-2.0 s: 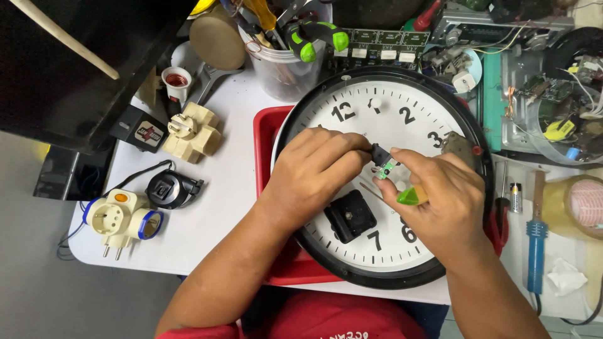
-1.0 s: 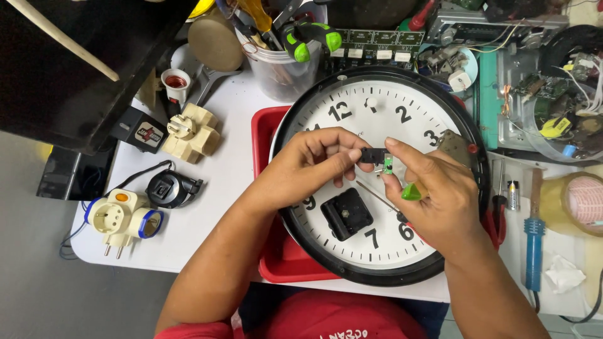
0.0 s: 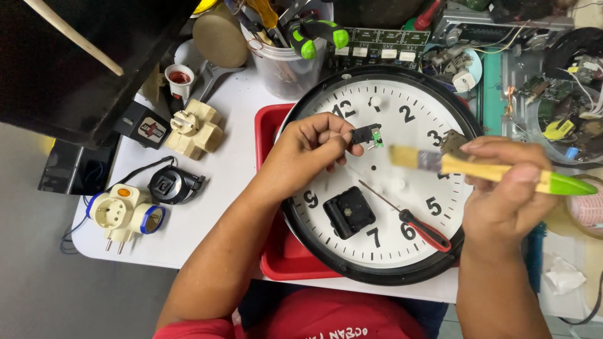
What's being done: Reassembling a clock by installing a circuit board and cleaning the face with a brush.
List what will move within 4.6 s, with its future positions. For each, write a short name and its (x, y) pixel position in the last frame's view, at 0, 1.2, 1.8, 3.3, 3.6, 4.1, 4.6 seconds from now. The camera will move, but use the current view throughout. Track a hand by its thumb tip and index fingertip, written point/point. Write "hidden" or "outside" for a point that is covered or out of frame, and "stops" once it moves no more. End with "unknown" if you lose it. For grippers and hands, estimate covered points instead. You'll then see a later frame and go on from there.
small green circuit board with black housing: (367, 136) (349, 115) (339, 112) (360, 123) stops
wooden paintbrush with green tip: (485, 170) (489, 211) (339, 202) (512, 126) (496, 122) (488, 142) (477, 143)
left hand: (343, 141)/(352, 141) (328, 121)/(333, 126) (318, 118)/(323, 122) (336, 130)/(343, 135) (338, 131)/(344, 135) (340, 136)/(347, 138) (341, 137)/(348, 140)
right hand: (526, 170)/(485, 154) (473, 224)/(466, 196) (300, 207)/(300, 219) (547, 104)/(501, 118) (515, 112)/(489, 115) (514, 139)/(495, 137) (499, 139)/(478, 137)

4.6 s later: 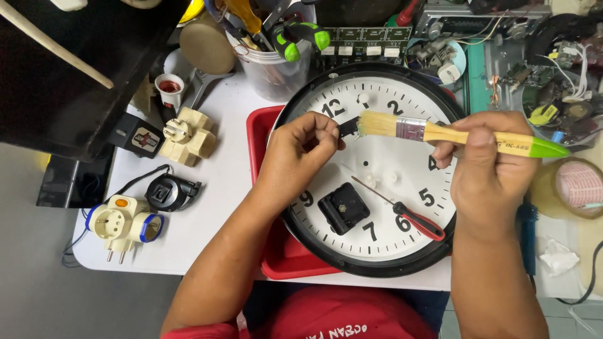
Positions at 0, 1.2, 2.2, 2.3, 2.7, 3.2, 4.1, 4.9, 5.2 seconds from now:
wooden paintbrush with green tip: (462, 137) (446, 148) (455, 143) (457, 140) (441, 151) (441, 149) (441, 151) (445, 146) (452, 141)
right hand: (481, 132)/(463, 131) (454, 151)/(445, 137) (463, 158)/(456, 139) (464, 154)/(460, 137) (447, 167)/(438, 147) (448, 162)/(437, 142) (450, 163)/(435, 141) (457, 156)/(443, 138) (462, 150)/(448, 135)

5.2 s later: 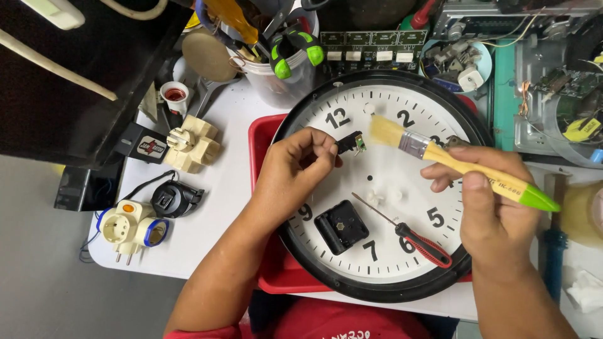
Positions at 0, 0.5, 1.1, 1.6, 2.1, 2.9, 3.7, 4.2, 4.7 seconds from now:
wooden paintbrush with green tip: (460, 165) (463, 166) (456, 175) (470, 160) (449, 166) (440, 166) (432, 172) stops
right hand: (470, 177)/(457, 156) (483, 181)/(464, 158) (477, 178)/(465, 166) (517, 167)/(482, 150) (480, 185)/(469, 161) (469, 186)/(458, 166) (457, 190)/(448, 169) (456, 188)/(447, 169) (459, 193)/(446, 173)

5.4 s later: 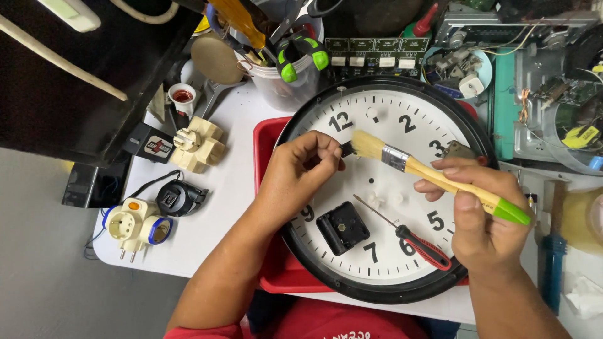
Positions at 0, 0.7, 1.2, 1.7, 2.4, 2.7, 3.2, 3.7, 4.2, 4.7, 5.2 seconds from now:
small green circuit board with black housing: (347, 149) (345, 149) (356, 141) (357, 143) (358, 139) (358, 139) (359, 140) (359, 141) (357, 142) stops
wooden paintbrush with green tip: (436, 178) (433, 176) (432, 181) (425, 185) (428, 179) (428, 180) (430, 178) (431, 182) (426, 187) (432, 177) (432, 181)
right hand: (463, 196)/(452, 175) (459, 195)/(447, 174) (458, 194)/(446, 177) (452, 197)/(439, 182) (458, 194)/(443, 177) (454, 195)/(441, 178) (459, 190)/(442, 175) (458, 192)/(442, 178) (451, 203)/(433, 182) (463, 192)/(443, 172) (462, 192)/(444, 177)

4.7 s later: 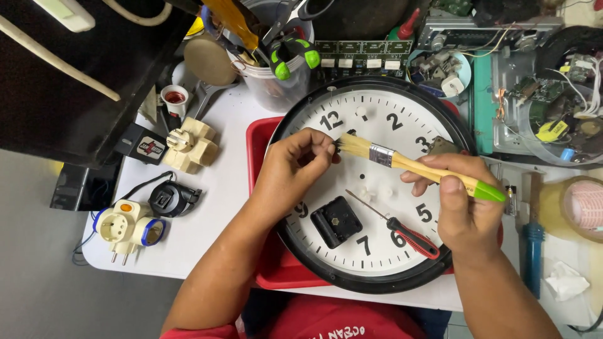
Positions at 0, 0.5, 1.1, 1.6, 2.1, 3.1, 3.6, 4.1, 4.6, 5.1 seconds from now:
wooden paintbrush with green tip: (419, 168) (419, 171) (454, 173) (413, 175) (409, 184) (433, 166) (405, 182) (400, 189) (404, 193) (404, 192)
right hand: (448, 180)/(429, 164) (447, 180)/(430, 168) (489, 179)/(473, 168) (434, 190)/(421, 175) (429, 201)/(418, 182) (458, 199)/(450, 167) (415, 194)/(414, 184) (410, 206)/(404, 194) (414, 206)/(407, 195) (413, 212)/(410, 195)

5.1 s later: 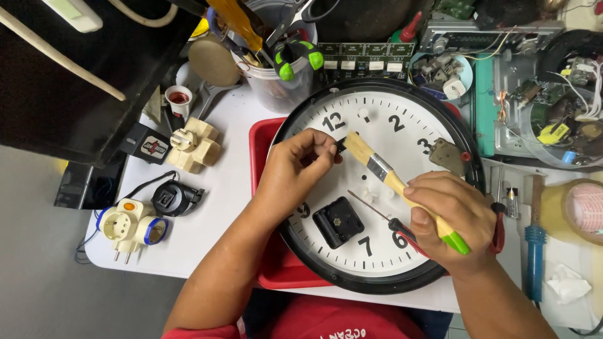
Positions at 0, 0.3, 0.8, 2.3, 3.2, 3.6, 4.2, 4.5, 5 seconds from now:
small green circuit board with black housing: (342, 144) (342, 144) (344, 143) (353, 138) (352, 139) (351, 141) (347, 139) stops
wooden paintbrush with green tip: (406, 192) (406, 189) (411, 191) (400, 191) (398, 194) (395, 194) (447, 168) (418, 185) (417, 174)
right hand: (414, 212)/(411, 195) (417, 208)/(412, 189) (421, 222)/(414, 191) (410, 207)/(396, 193) (398, 209)/(400, 191) (392, 205)/(391, 190) (444, 187)/(452, 169) (418, 199)/(418, 181) (425, 197)/(424, 174)

